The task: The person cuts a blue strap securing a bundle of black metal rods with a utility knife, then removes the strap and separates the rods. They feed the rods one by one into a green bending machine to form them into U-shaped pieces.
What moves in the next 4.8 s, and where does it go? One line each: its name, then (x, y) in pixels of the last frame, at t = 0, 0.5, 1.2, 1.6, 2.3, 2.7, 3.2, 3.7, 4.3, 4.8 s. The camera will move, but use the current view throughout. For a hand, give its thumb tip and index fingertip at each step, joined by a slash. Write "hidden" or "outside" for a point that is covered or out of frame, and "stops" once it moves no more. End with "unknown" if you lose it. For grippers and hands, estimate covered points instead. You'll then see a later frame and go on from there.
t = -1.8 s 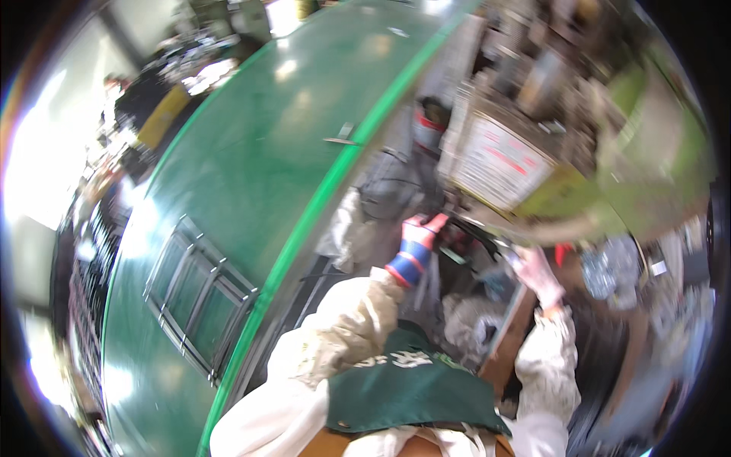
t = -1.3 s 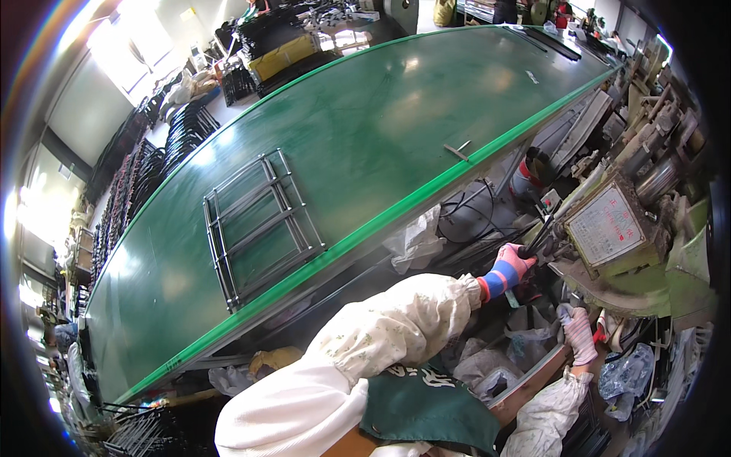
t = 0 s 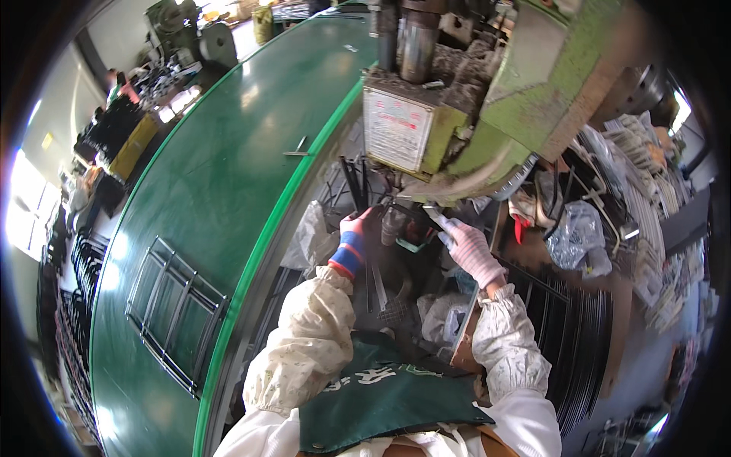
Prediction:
bunch of flat black metal strips: (361, 219) (369, 220) (363, 284) (364, 298) (363, 277) (362, 275) (364, 271) stops
left hand: (377, 206)/(380, 203) (385, 205)/(385, 204) (364, 272)/(381, 276) (359, 288)/(384, 302) (369, 254)/(380, 263) (368, 251)/(378, 259) stops
right hand: (442, 235)/(434, 213) (449, 236)/(444, 229) (443, 238)/(443, 220) (381, 229)/(375, 213) (401, 218)/(413, 213) (398, 223)/(421, 226) (409, 223)/(424, 223) (466, 246)/(463, 233) stops

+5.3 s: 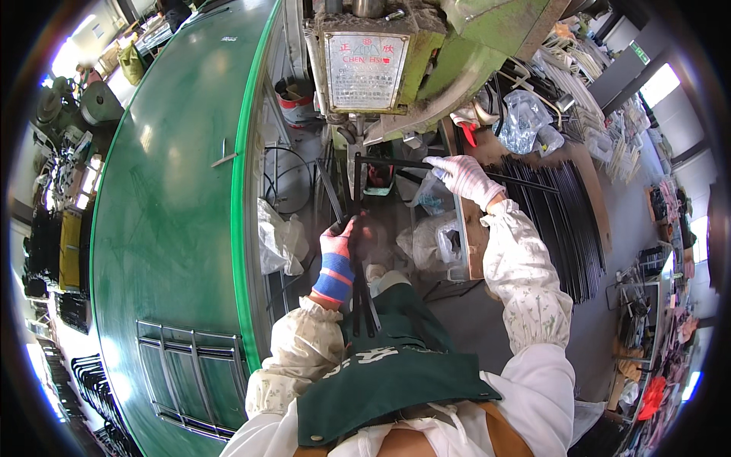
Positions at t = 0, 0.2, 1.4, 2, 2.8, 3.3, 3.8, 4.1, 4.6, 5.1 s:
long black metal tube: (455, 170) (454, 169) (459, 168) (481, 188) (435, 206) (432, 213) (409, 185) (394, 159) (390, 160) (380, 164)
bunch of flat black metal strips: (351, 238) (353, 236) (352, 233) (335, 260) (325, 235) (320, 232) (290, 228) (302, 204) (302, 198) (343, 241)
left hand: (352, 214)/(358, 213) (355, 214)/(360, 214) (350, 215)/(357, 215) (330, 237)/(335, 233) (331, 223)/(327, 208) (298, 207)/(307, 203) (270, 200)/(279, 199) (280, 173)/(296, 167) (300, 180)/(296, 174) (349, 226)/(357, 224)
right hand: (434, 172)/(428, 161) (434, 172)/(428, 161) (436, 170)/(430, 158) (438, 181)/(437, 172) (416, 213)/(410, 194) (401, 219)/(394, 201) (425, 189)/(426, 178) (406, 162)/(410, 156) (406, 159)/(410, 160) (384, 174)/(377, 166)

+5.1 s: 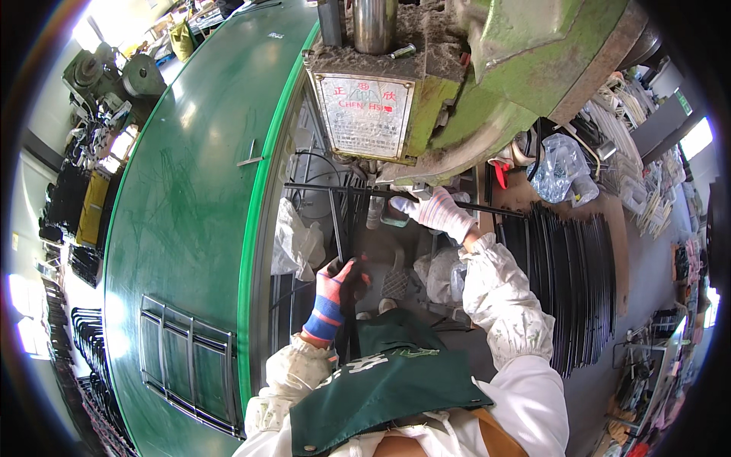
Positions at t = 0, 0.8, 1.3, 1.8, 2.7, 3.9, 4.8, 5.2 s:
long black metal tube: (400, 197) (399, 196) (403, 194) (390, 189) (349, 179) (348, 185) (352, 218) (404, 247)
bunch of flat black metal strips: (345, 272) (352, 273) (355, 274) (333, 270) (278, 258) (352, 267) (248, 225) (291, 238)
left hand: (354, 259)/(363, 257) (358, 264)/(362, 263) (362, 258)/(368, 262) (338, 258)/(347, 256) (276, 246)/(284, 240) (363, 254)/(369, 251) (235, 204)/(247, 200) (295, 211)/(304, 222)
right hand: (402, 207)/(396, 198) (406, 203)/(417, 198) (446, 204)/(451, 199) (442, 211)/(447, 205) (401, 193)/(413, 186) (407, 205)/(415, 200) (469, 244)/(474, 235) (410, 266)/(418, 224)

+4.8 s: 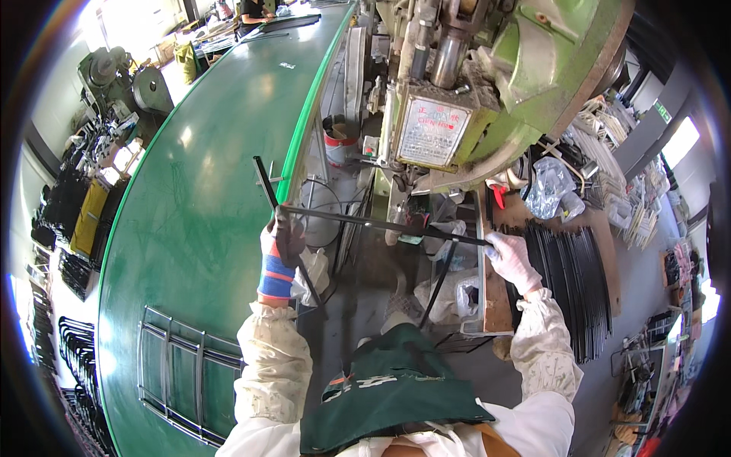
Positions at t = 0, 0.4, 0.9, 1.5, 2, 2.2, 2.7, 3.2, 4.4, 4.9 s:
long black metal tube: (388, 225) (443, 242) (499, 234) (489, 226) (487, 225) (484, 223) (486, 232) (487, 233) (408, 201) (337, 267)
bunch of flat black metal strips: (287, 231) (339, 238) (372, 230) (381, 222) (381, 227) (373, 251) (389, 269) (388, 268) (290, 251) (434, 270)
left hand: (277, 210)/(286, 208) (345, 214)/(352, 224) (364, 208)/(374, 209) (387, 196)/(389, 202) (384, 201)/(388, 204) (372, 229)/(377, 229) (392, 248)/(391, 246) (391, 248)/(391, 249) (289, 234)/(293, 234) (417, 295)/(418, 282)
right hand: (485, 248)/(489, 240) (448, 258)/(455, 221) (467, 228)/(469, 219) (452, 216)/(453, 214) (450, 217)/(451, 217) (450, 217)/(452, 218) (448, 221)/(448, 222) (449, 221)/(450, 222) (494, 237)/(498, 234) (435, 274)/(432, 267)

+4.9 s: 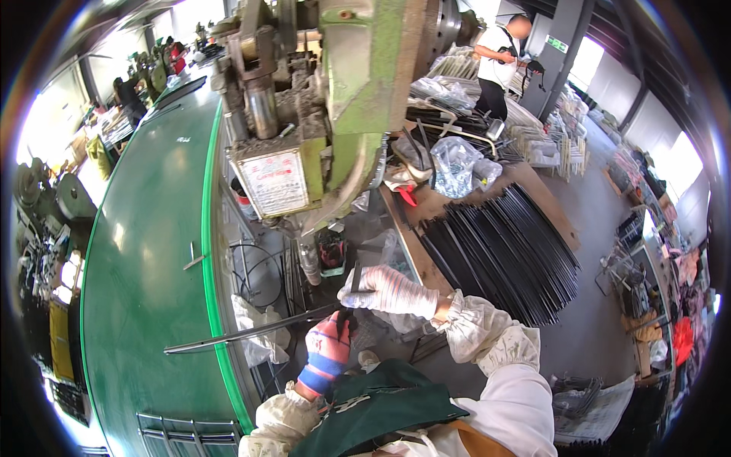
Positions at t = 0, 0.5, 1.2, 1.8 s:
long black metal tube: (260, 329) (235, 290) (235, 269) (232, 266)
bunch of flat black metal strips: (349, 299) (350, 317) (314, 300) (325, 319)
left hand: (345, 327)/(342, 314) (320, 297)/(293, 287) (264, 257)/(245, 270) (267, 251)/(250, 260)
right hand: (347, 304)/(345, 297) (350, 284)/(351, 286) (308, 243)/(309, 243) (304, 270)/(306, 275)

